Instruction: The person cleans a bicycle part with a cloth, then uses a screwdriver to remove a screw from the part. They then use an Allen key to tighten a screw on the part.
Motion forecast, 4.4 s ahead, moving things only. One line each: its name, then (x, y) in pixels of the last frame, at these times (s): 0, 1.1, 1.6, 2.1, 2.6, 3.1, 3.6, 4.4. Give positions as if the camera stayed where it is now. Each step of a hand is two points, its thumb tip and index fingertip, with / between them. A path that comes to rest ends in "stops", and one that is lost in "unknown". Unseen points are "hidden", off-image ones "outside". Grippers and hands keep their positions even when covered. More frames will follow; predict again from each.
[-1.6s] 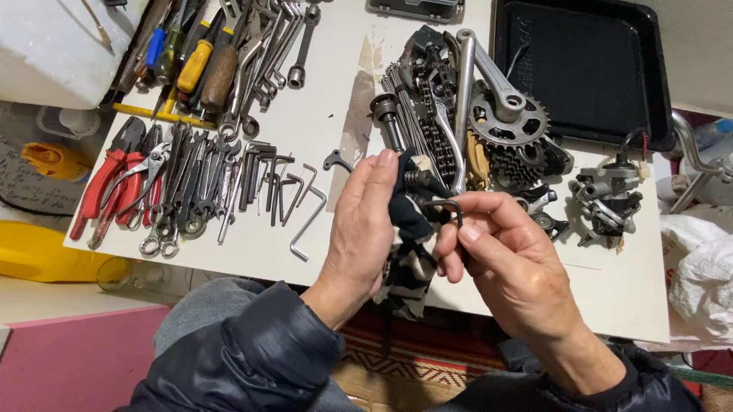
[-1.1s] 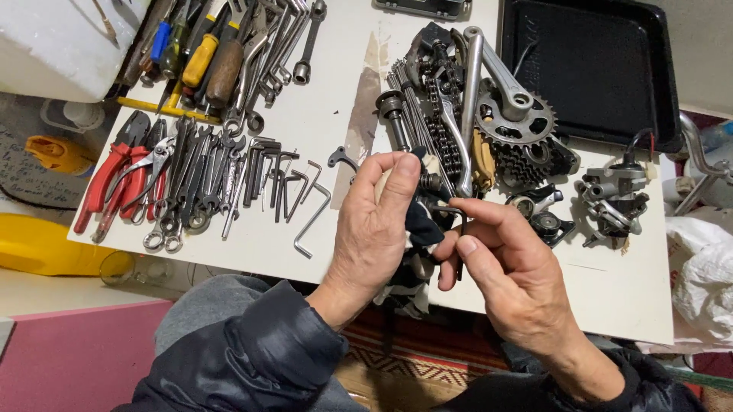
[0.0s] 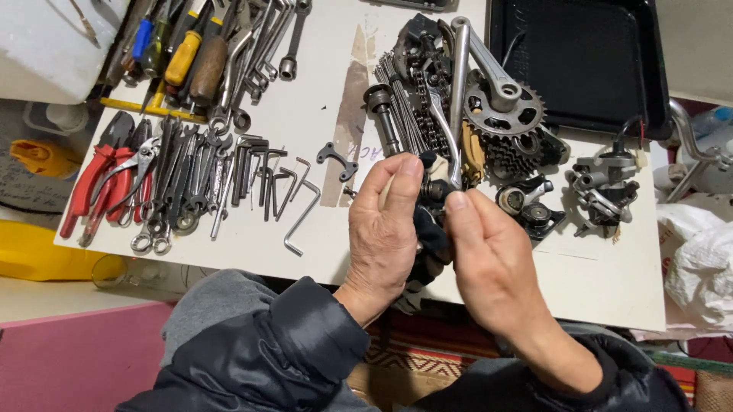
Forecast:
black and cream cloth: (426, 240) (426, 260) (428, 263) (415, 245) (424, 266) (404, 256) (402, 245) (399, 256)
black bicycle brake caliper: (434, 204) (419, 222) (437, 230) (411, 206) (438, 234) (409, 221) (400, 206) (403, 217)
black Allen key: hidden (461, 212) (461, 224) (444, 231) (473, 225) (456, 228) (440, 232) hidden
left hand: (413, 168)/(420, 166) (417, 164)/(446, 192) (432, 181)/(435, 216) (388, 154)/(407, 172) (436, 187)/(418, 228) (397, 179)/(404, 206) (374, 156)/(401, 170) (390, 174)/(393, 206)
right hand: (454, 198)/(465, 243) (466, 215)/(482, 198) (457, 196)/(468, 156) (433, 286)/(437, 271) (489, 197)/(488, 177) (421, 282)/(414, 258) (450, 267)/(450, 239) (415, 269)/(406, 247)

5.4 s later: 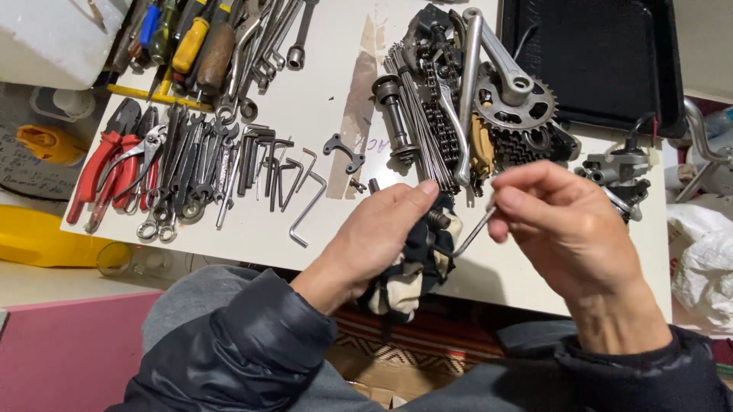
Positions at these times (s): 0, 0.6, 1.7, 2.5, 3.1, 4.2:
black and cream cloth: (412, 263) (391, 222) (410, 249) (425, 243) (407, 229) (395, 232)
black bicycle brake caliper: (435, 235) (392, 195) (434, 202) (446, 215) (409, 191) (396, 193)
black Allen key: (475, 231) (407, 218) (457, 212) (465, 198) (451, 214) (435, 212)
left hand: (433, 183)/(415, 222) (365, 141)/(396, 160) (422, 175)/(437, 188) (437, 186)/(440, 193) (403, 158)/(398, 175) (388, 162)/(401, 166)
right hand: (502, 200)/(498, 184) (391, 301)/(401, 262) (435, 296)/(430, 264) (458, 169)/(464, 126) (468, 262)/(467, 232) (438, 257)/(443, 231)

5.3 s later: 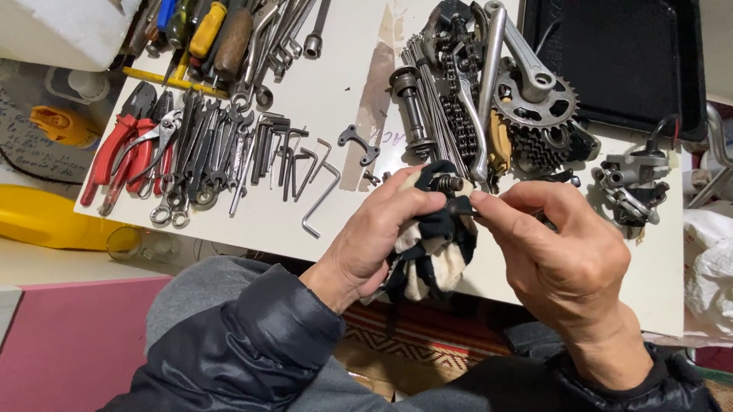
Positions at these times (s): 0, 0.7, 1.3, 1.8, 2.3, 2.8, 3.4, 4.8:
black and cream cloth: (433, 243) (434, 236) (433, 232) (425, 230) (430, 237) (428, 239) (425, 214) (420, 253)
black bicycle brake caliper: (447, 204) (440, 196) (437, 193) (433, 194) (440, 203) (437, 199) (440, 204) (430, 224)
black Allen key: (472, 213) (510, 203) (499, 198) (488, 209) (492, 217) (489, 223) (479, 221) (470, 239)
left hand: (440, 194)/(454, 176) (441, 198)/(444, 163) (440, 197)/(434, 152) (435, 203)/(421, 149) (441, 210)/(432, 164) (455, 204)/(427, 163) (459, 228)/(434, 166) (438, 211)/(428, 188)
right hand: (494, 201)/(479, 195) (546, 200)/(542, 193) (528, 196)/(526, 201) (507, 210)/(499, 223) (513, 220)/(502, 214) (492, 250)/(488, 217) (506, 242)/(493, 219) (473, 247)/(472, 244)

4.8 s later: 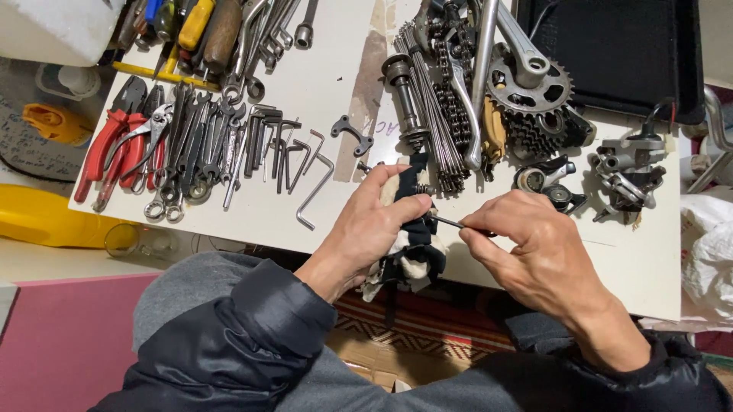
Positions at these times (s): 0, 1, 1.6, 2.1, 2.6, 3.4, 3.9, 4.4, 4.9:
black and cream cloth: (410, 240) (404, 238) (404, 234) (402, 262) (407, 266) (397, 246) stops
black bicycle brake caliper: (420, 212) (410, 204) (408, 237) (405, 243) (410, 243) (404, 236) (411, 233) (406, 237) (401, 240)
black Allen key: (460, 225) (442, 216) (417, 188) (391, 166) (389, 164) hidden hidden hidden hidden
small metal screw: (433, 214) (426, 203) (400, 174) (383, 154) (377, 153) stops
black caliper lever arm: hidden hidden hidden hidden hidden (419, 240) (426, 238) (433, 237) (426, 170)
left hand: (427, 198)/(418, 175) (406, 191)/(396, 177) (410, 235)/(394, 214) (408, 245)/(390, 220) (410, 243)/(392, 220) (386, 217)/(396, 204) (392, 212)/(402, 210) (378, 209)/(388, 218) (378, 215)/(396, 208)
right hand: (463, 234)/(463, 231) (451, 228)/(445, 219) (420, 186)/(421, 176) (403, 180)/(394, 168) (399, 182)/(384, 160) (419, 258)/(419, 234) (422, 257)/(420, 232) (434, 246)/(427, 225) (417, 186)/(420, 166)

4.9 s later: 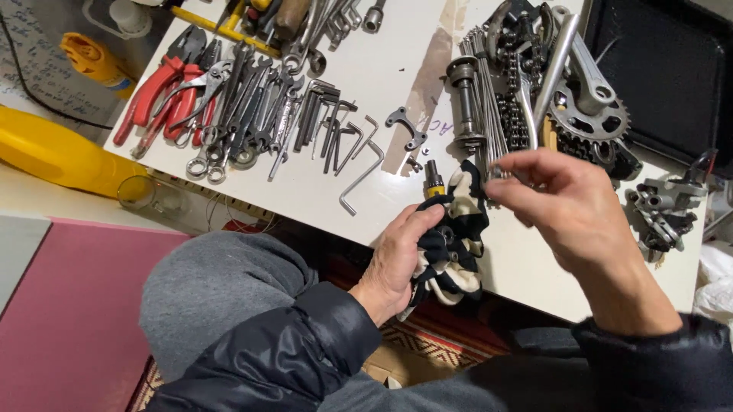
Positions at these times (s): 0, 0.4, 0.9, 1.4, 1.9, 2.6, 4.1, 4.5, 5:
black and cream cloth: (454, 246) (450, 250) (451, 250) (460, 249) (459, 247) (462, 250) (457, 252) (459, 267) (460, 273)
black bicycle brake caliper: (454, 238) (449, 239) (452, 245) (459, 242) (464, 245) (467, 247) (462, 241) (466, 249) (463, 255)
yellow and black screwdriver: (434, 188) (434, 188) (434, 188) (434, 188) (434, 188) (434, 188) (434, 188) (434, 188) (458, 192)
black caliper lever arm: (498, 174) (449, 121) (426, 122) (432, 123) stops
small dark round caliper piece: hidden hidden hidden hidden hidden (478, 249) (407, 131) (396, 138) (396, 138)
left hand: (438, 209)/(450, 206) (443, 207)/(451, 220) (436, 210)/(446, 226) (433, 216)/(441, 208) (441, 226)/(458, 213) (448, 223)/(465, 213) (446, 221)/(441, 221) (451, 221)/(447, 221) (450, 233)/(445, 223)
right hand: (486, 188)/(489, 169) (439, 133)/(447, 115) (432, 125)/(432, 106) (498, 249)/(502, 244) (474, 271)/(476, 249) (483, 264)/(483, 243) (416, 145)/(428, 129) (423, 200)/(452, 202) (445, 209)/(474, 203)

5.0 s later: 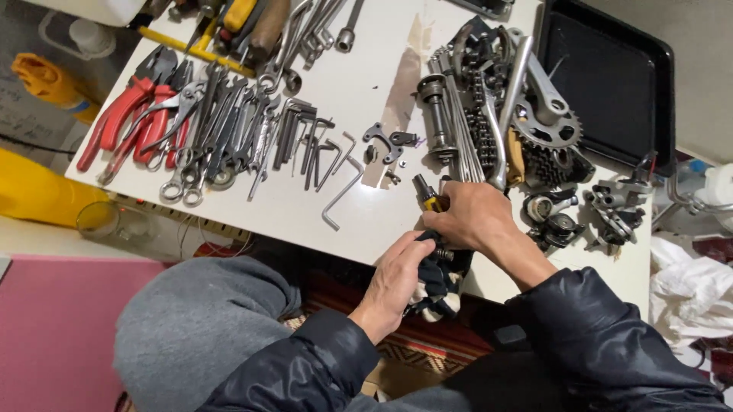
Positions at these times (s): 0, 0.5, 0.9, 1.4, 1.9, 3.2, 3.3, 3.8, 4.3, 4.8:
black and cream cloth: (440, 280) (440, 281) (446, 280) (452, 274) (439, 253) (432, 257) (434, 258) (437, 256) (437, 257) (432, 272)
black bicycle brake caliper: (442, 263) (441, 264) (437, 265) (430, 270) (416, 249) (418, 246) (419, 246) (418, 247) (424, 247) hidden
yellow and black screwdriver: (432, 203) (445, 211) (474, 223) (519, 195) (523, 230) (581, 220) (581, 220) (581, 220) hidden hidden
small silver metal clip: hidden hidden hidden hidden hidden hidden (488, 233) (483, 225) (464, 202) (342, 168)
left hand: (429, 243)/(422, 233) (431, 241)/(448, 240) (430, 237)/(444, 245) (421, 239)/(420, 259) (402, 217)/(421, 219) (411, 222)/(419, 211) (409, 223)/(418, 210) (408, 223)/(416, 211) (401, 222)/(414, 219) (416, 230)/(427, 233)
right hand: (421, 220)/(447, 212) (439, 220)/(446, 193) (464, 238)/(477, 235) (504, 187)/(505, 184) (509, 241)/(520, 238) (476, 242)/(466, 236) (489, 239)/(476, 226) (492, 227)/(481, 219) (473, 198)/(478, 188) (364, 169)/(351, 167)

